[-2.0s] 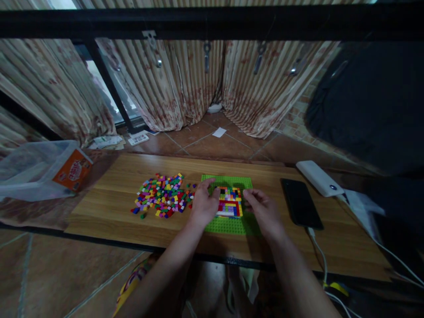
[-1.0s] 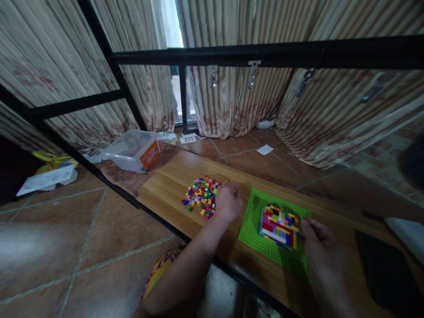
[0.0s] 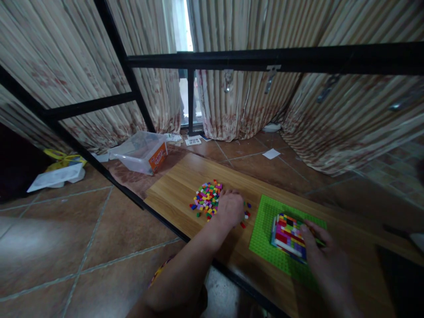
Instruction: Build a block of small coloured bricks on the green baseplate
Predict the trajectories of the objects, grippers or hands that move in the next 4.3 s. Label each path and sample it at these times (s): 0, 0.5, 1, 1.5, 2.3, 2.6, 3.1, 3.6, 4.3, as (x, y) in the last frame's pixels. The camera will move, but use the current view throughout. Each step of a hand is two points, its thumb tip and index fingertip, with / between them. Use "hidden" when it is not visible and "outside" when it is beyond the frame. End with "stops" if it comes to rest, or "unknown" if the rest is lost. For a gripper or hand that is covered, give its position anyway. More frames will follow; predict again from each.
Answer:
small dark blue brick: (249, 205) (249, 205) (249, 205) (249, 205) (270, 208) (280, 210) (309, 227) (310, 229) (307, 233)
left hand: (238, 207)/(240, 207) (221, 185)/(222, 183) (220, 188)/(221, 188) (226, 189)/(229, 191) (252, 204)/(252, 206) (280, 212)/(284, 215) (318, 231)/(312, 226) (320, 231)/(313, 230) (282, 213)/(283, 211)
right hand: (302, 227)/(303, 224) (302, 226)/(302, 224) (301, 227)/(301, 223) (301, 226)/(301, 223) (306, 226)/(303, 221) (329, 230)/(321, 223) (317, 236)/(312, 230) (319, 238)/(313, 232) (315, 237)/(310, 236)

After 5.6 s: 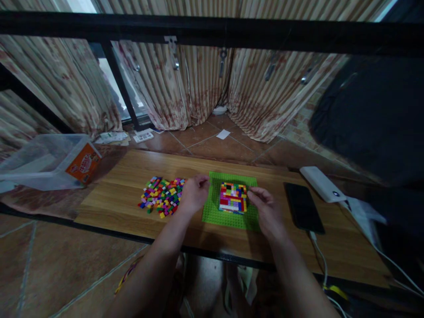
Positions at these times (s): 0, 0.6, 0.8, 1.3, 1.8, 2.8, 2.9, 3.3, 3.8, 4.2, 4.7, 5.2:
small red brick: (196, 203) (196, 203) (196, 203) (196, 203) (196, 203) (196, 203) (196, 203) (196, 203) (195, 203) (198, 199) (231, 193) (236, 195)
left hand: (208, 184)/(213, 182) (193, 193)/(199, 189) (196, 194)/(199, 194) (224, 190)/(225, 190) (238, 197)/(238, 196) (237, 196)/(235, 194) (237, 197)/(236, 194) (213, 188)/(217, 187) (190, 205)/(198, 205) (196, 203)/(200, 205) (229, 194)/(232, 195) (233, 195)/(236, 197)
right hand: (249, 193)/(251, 191) (254, 190)/(254, 190) (252, 190)/(253, 190) (251, 189)/(250, 189) (251, 190)/(250, 190) (239, 190)/(244, 188) (239, 190)/(244, 187) (239, 190)/(242, 186) (248, 187)/(247, 186) stops

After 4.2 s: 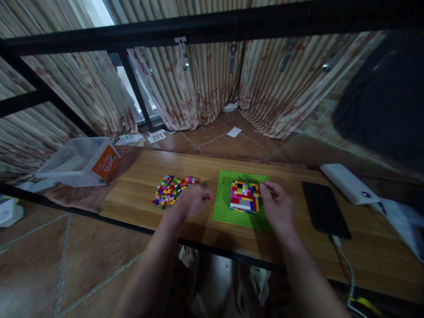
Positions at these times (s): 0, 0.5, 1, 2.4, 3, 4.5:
small red brick: (209, 197) (242, 191) (248, 193) hidden hidden hidden
small white brick: hidden hidden hidden hidden (208, 192) (222, 188)
left hand: (207, 200)/(210, 202) (240, 192)/(244, 193) (245, 193)/(248, 195) (230, 191)/(236, 190) (204, 193)/(209, 194) (219, 188)/(225, 188)
right hand: (261, 185)/(260, 185) (260, 185)/(258, 185) (261, 187)/(258, 186) (248, 190)/(257, 183) (253, 187)/(256, 183) (250, 191)/(254, 181)

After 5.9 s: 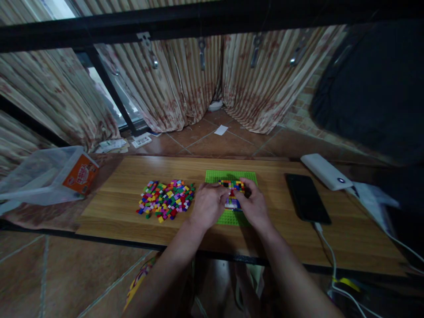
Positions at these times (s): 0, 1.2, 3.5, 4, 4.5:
left hand: (228, 194)/(231, 199) (228, 192)/(231, 194) (165, 175)/(166, 170) (189, 188)/(192, 186) (198, 184)/(204, 184)

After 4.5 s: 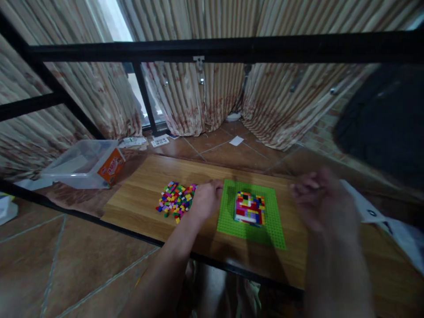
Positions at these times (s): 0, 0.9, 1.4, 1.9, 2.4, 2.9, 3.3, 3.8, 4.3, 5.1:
left hand: (219, 191)/(224, 192) (245, 202)/(247, 203) (245, 201)/(247, 204) (247, 202)/(248, 207) (234, 194)/(237, 195) (208, 196)/(212, 195) (208, 196)/(211, 197) (210, 194)/(211, 195) (215, 195)/(218, 196) (240, 204)/(247, 206)

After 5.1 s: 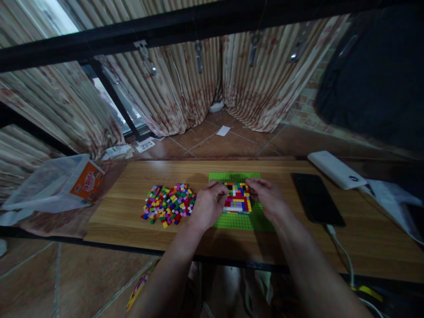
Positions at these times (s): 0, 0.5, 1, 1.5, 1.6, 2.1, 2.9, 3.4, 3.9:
left hand: (223, 197)/(230, 197) (228, 195)/(231, 195) (228, 196)/(226, 190) (227, 197)/(227, 191) (227, 197)/(227, 191) (215, 194)/(219, 189) (188, 201)/(196, 196) (191, 196)/(198, 196) (197, 196)/(202, 196)
right hand: (245, 180)/(248, 183) (244, 180)/(248, 183) (244, 180)/(246, 182) (230, 189)/(238, 177) (230, 189)/(237, 177) (228, 190)/(235, 179) (239, 182)/(241, 181) stops

